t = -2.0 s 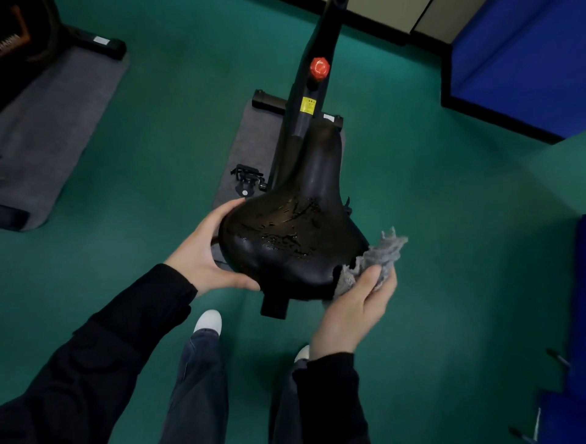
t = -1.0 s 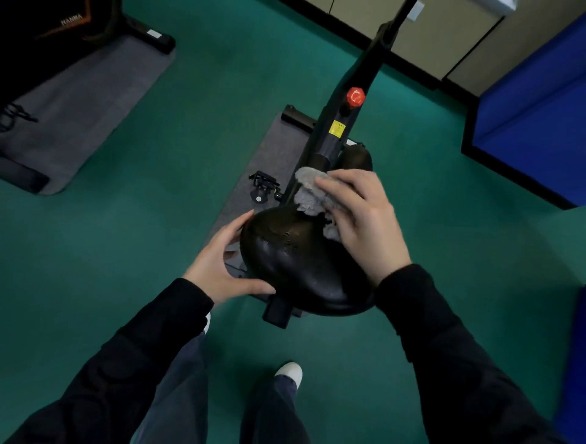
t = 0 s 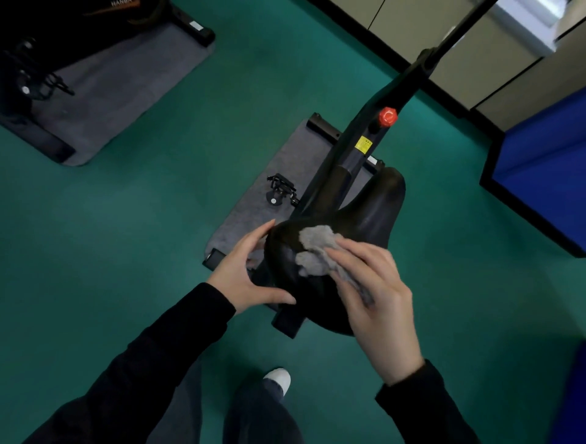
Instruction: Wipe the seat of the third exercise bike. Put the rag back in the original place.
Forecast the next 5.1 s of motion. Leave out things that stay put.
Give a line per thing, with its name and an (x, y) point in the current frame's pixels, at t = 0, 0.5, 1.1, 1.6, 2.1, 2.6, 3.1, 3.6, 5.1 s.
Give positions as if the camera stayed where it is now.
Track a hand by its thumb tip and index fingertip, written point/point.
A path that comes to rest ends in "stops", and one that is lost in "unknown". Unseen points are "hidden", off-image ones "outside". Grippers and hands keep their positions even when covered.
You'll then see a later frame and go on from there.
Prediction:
gray rag: (322, 254) (304, 257) (324, 259) (270, 289) (286, 320) (272, 230) (338, 244) (394, 255) outside
left hand: (298, 301)/(280, 221) (297, 304)/(271, 246) (322, 328)/(304, 286) (338, 319)/(321, 295) (342, 319)/(319, 299) (341, 323)/(275, 274) (321, 322)/(278, 271) (295, 228)/(304, 212) outside
right hand: (336, 267)/(330, 248) (320, 260)/(308, 250) (339, 264)/(325, 253) (279, 286)/(264, 278) (283, 320)/(278, 316) (258, 222)/(273, 228) (347, 250)/(349, 236) (404, 276)/(410, 257) outside

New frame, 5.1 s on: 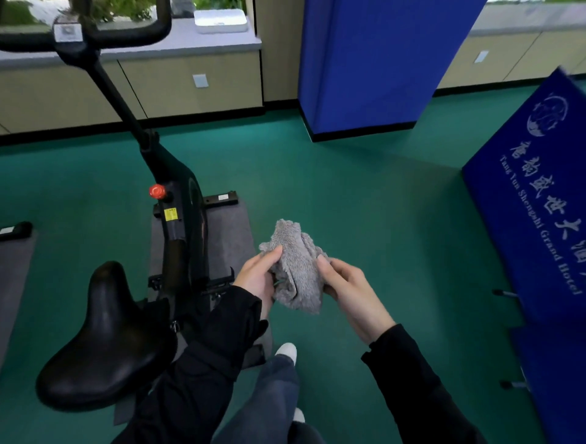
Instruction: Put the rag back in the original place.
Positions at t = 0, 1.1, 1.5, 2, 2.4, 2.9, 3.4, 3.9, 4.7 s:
gray rag: (296, 265) (334, 106) (343, 80) (310, 39) (287, 24) (274, 1) outside outside outside
left hand: (282, 251)/(292, 250) (332, 104)/(338, 99) (333, 69)/(336, 78) (298, 35)/(302, 25) (276, 18)/(277, 16) (268, 2)/outside outside outside outside
right hand: (314, 261)/(305, 272) (340, 90)/(337, 88) (349, 62)/(351, 58) (311, 28)/(311, 25) (289, 8)/(289, 5) outside outside outside outside

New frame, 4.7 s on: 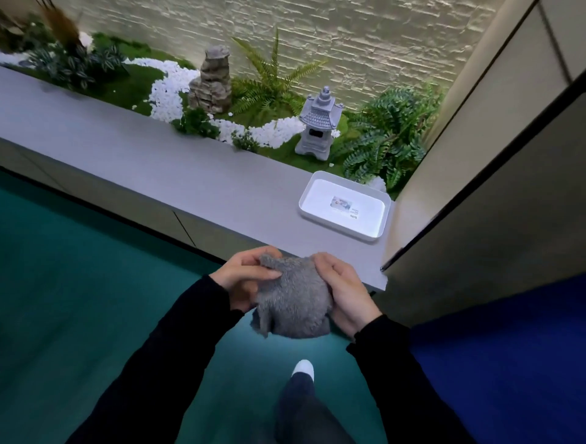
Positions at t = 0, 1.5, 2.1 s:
gray rag: (293, 298) (340, 170) (347, 198)
left hand: (278, 279)/(282, 265) (335, 162)/(338, 150) (338, 196)/(343, 186)
right hand: (313, 256)/(300, 264) (359, 163)/(358, 163) (359, 191)/(361, 192)

